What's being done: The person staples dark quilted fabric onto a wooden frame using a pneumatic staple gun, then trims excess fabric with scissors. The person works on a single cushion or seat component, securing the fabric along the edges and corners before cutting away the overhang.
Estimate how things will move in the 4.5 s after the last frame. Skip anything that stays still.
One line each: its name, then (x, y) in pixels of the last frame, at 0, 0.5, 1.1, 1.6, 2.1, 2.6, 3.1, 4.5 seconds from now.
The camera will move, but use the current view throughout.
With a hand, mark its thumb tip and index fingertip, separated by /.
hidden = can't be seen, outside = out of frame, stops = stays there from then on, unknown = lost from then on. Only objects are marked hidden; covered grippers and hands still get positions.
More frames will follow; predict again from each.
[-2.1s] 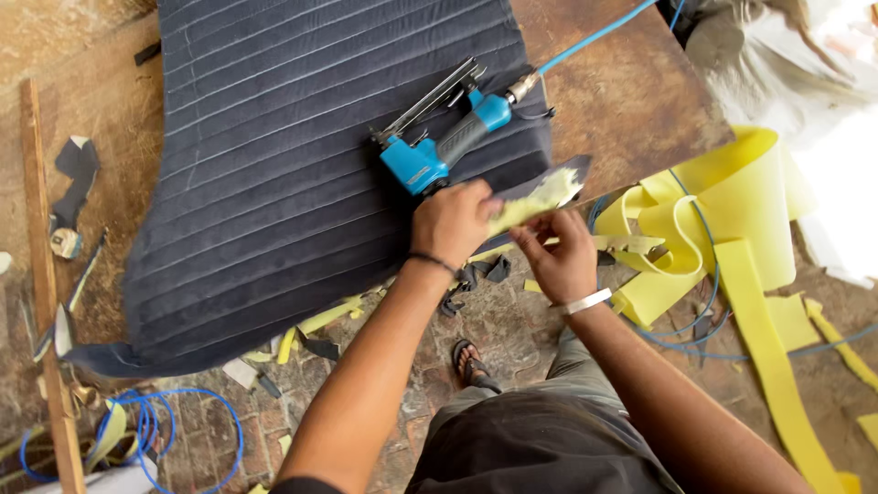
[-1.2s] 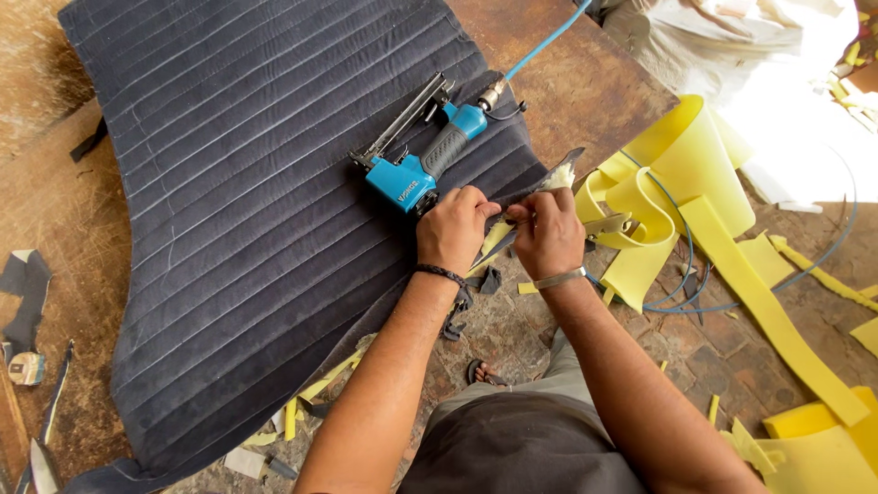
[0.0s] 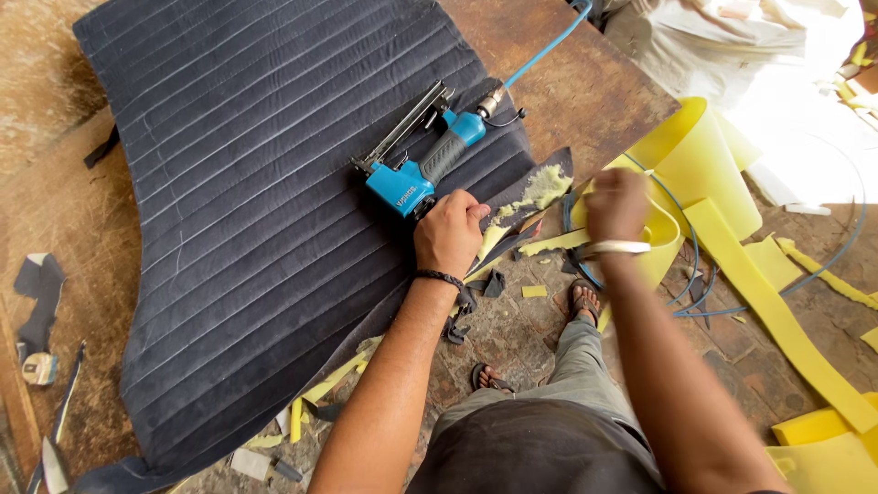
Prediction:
dark quilted fabric-covered panel: (288, 192) (301, 182) (315, 172) (317, 172) (324, 174) (328, 184) (316, 198) (325, 198)
left hand: (489, 203)/(474, 210) (489, 200)/(476, 207) (493, 203)/(480, 209) (493, 202)/(480, 209) (494, 207)/(479, 212) (493, 206)/(481, 210) (497, 209)/(482, 215) (542, 278)/(555, 269)
right hand: (598, 169)/(598, 180) (542, 205)/(552, 196) (578, 190)/(580, 184) (590, 177)/(583, 188) (591, 164)/(579, 178) (491, 261)/(499, 250) (545, 241)/(547, 216) (557, 225)/(575, 197)

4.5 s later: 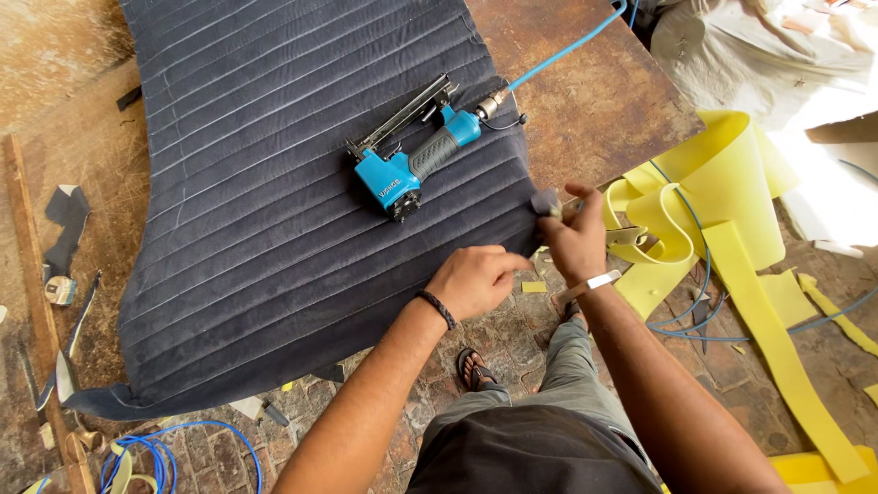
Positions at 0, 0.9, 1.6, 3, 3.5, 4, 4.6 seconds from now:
blue pneumatic staple gun: (413, 151) (413, 151) (507, 98) (581, 275) (573, 240) (570, 247) (509, 268)
dark quilted fabric-covered panel: (309, 165) (307, 146) (287, 147) (377, 106) (417, 108) (406, 118) (290, 216)
left hand: (514, 273)/(530, 266) (531, 216)/(531, 168) (527, 212)/(537, 180) (526, 212)/(510, 207) (514, 221)/(511, 186) (512, 236)/(499, 197) (365, 292)/(325, 272)
right hand: (547, 219)/(572, 193) (563, 202)/(587, 183) (505, 138)/(518, 77) (570, 278)/(573, 296) (569, 242)/(549, 243) (567, 251)/(543, 257) (502, 286)/(517, 292)

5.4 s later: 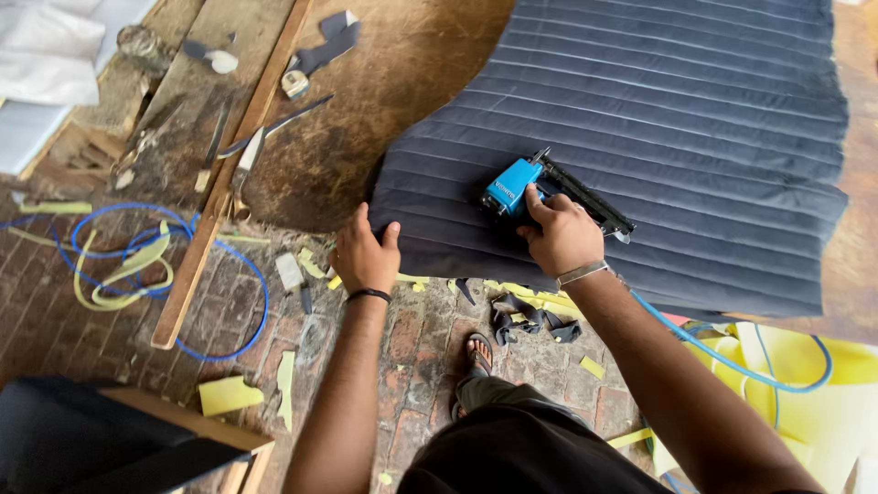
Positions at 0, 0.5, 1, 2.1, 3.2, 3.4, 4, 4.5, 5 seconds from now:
blue pneumatic staple gun: (549, 196) (545, 189) (545, 176) (515, 233) (466, 273) (476, 315) (448, 294) (434, 278) (440, 280)
dark quilted fabric-covered panel: (631, 144) (530, 154) (492, 161) (469, 143) (546, 150) (516, 143) (547, 161) (567, 151) (592, 170)
left hand: (398, 229)/(369, 210) (387, 269)/(365, 235) (393, 233)/(393, 210) (405, 241)/(428, 242) (487, 220)/(495, 217) (441, 248)/(451, 244) (428, 235)/(430, 235) (428, 236)/(428, 230) (419, 246)/(410, 243)
right hand: (518, 231)/(524, 187) (524, 229)/(530, 177) (536, 221)/(540, 169) (511, 274)/(514, 209) (473, 305)/(462, 252) (482, 346)/(473, 278) (453, 312)/(443, 265) (440, 299)/(431, 251) (451, 299)/(432, 253)

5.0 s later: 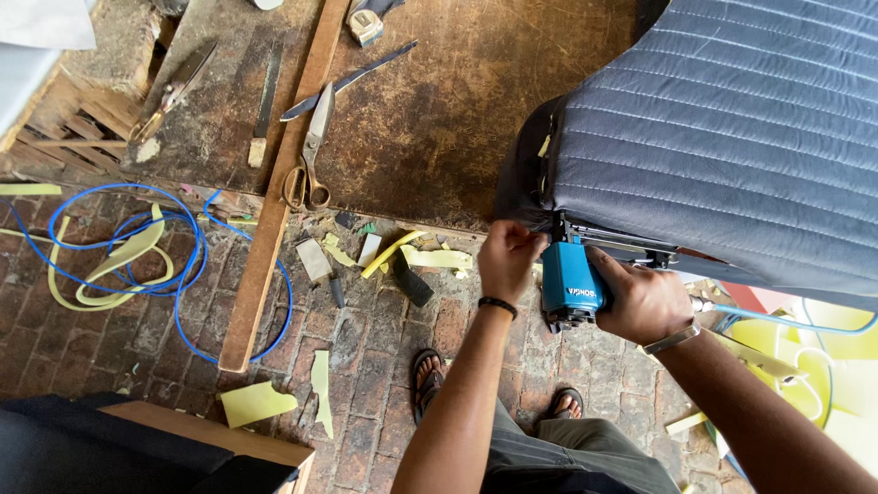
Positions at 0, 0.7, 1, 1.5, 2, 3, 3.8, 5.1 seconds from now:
blue pneumatic staple gun: (593, 279) (626, 346) (647, 307) (635, 266) (595, 270) (697, 298) (655, 288) (755, 293)
left hand: (540, 236)/(524, 231) (615, 139)/(616, 87) (630, 185)/(660, 146) (621, 220)/(649, 233) (638, 210)/(666, 213) (713, 211)/(757, 192) (684, 205)/(716, 223) (767, 251)/(820, 259)
right hand: (605, 301)/(586, 245) (617, 340)/(615, 344) (656, 285)/(639, 275) (617, 238)/(636, 250) (574, 270)/(576, 268) (708, 278)/(691, 276) (656, 274)/(660, 274) (749, 262)/(744, 275)

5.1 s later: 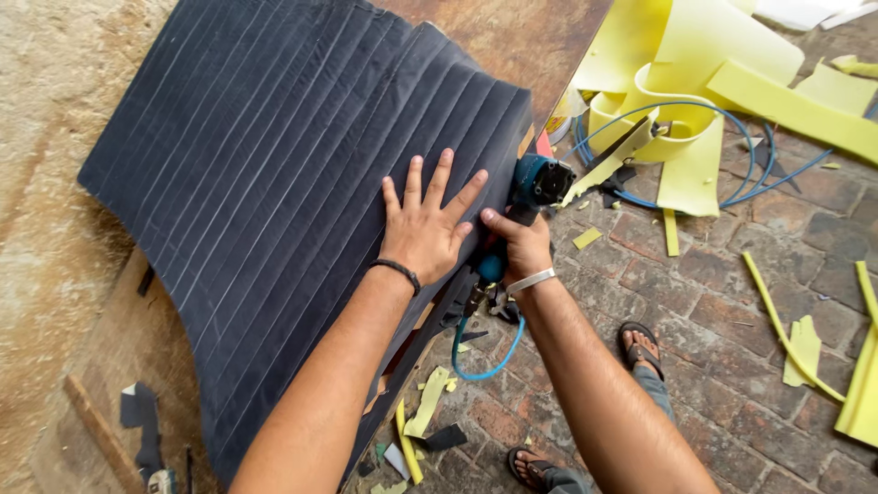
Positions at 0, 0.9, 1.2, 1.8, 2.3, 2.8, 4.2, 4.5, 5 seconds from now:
blue pneumatic staple gun: (524, 206) (524, 273) (513, 270) (621, 244) (639, 133) (564, 73) (540, 13) stops
dark quilted fabric-covered panel: (302, 199) (302, 199) (302, 199) (302, 199) (302, 199) (302, 199) (390, 268) (393, 278) (393, 278)
left hand: (467, 226)/(484, 178) (468, 207)/(484, 187) (466, 213)/(480, 193) (506, 211)/(468, 152) (493, 141)/(441, 118) (480, 110)/(435, 73) (532, 389)/(504, 375) (546, 373)/(512, 363) (476, 239)/(427, 254)
right hand: (487, 214)/(505, 209) (511, 283)/(505, 279) (499, 288)/(486, 269) (605, 261)/(593, 239) (643, 160)/(654, 167) (576, 100)/(549, 63) (508, 247)/(478, 311) (507, 244)/(495, 291) (539, 212)/(512, 244)

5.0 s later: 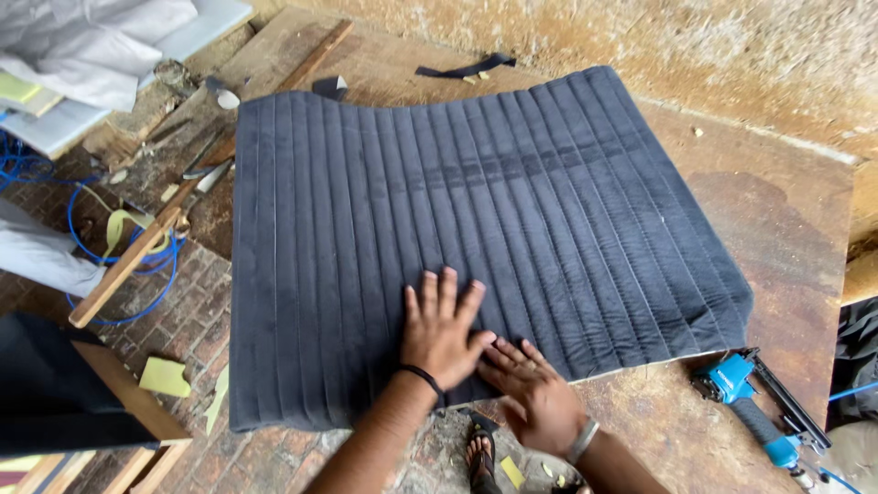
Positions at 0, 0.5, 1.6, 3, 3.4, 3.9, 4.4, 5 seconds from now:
blue pneumatic staple gun: (755, 405) (755, 405) (755, 405) (755, 405) (713, 417) (620, 418) (638, 427) (693, 467)
left hand: (490, 331)/(478, 283) (502, 302)/(494, 258) (537, 311)/(539, 265) (563, 375)/(573, 310) (565, 374)/(579, 311) (559, 373)/(575, 308) (558, 376)/(580, 307) (756, 369)/(798, 340)
right hand: (515, 393)/(484, 365) (531, 312)/(543, 262) (536, 335)/(550, 293) (671, 418)/(694, 403) (697, 443)/(724, 418) (621, 446)/(615, 395) (640, 449)/(631, 399) (735, 385)/(727, 375)

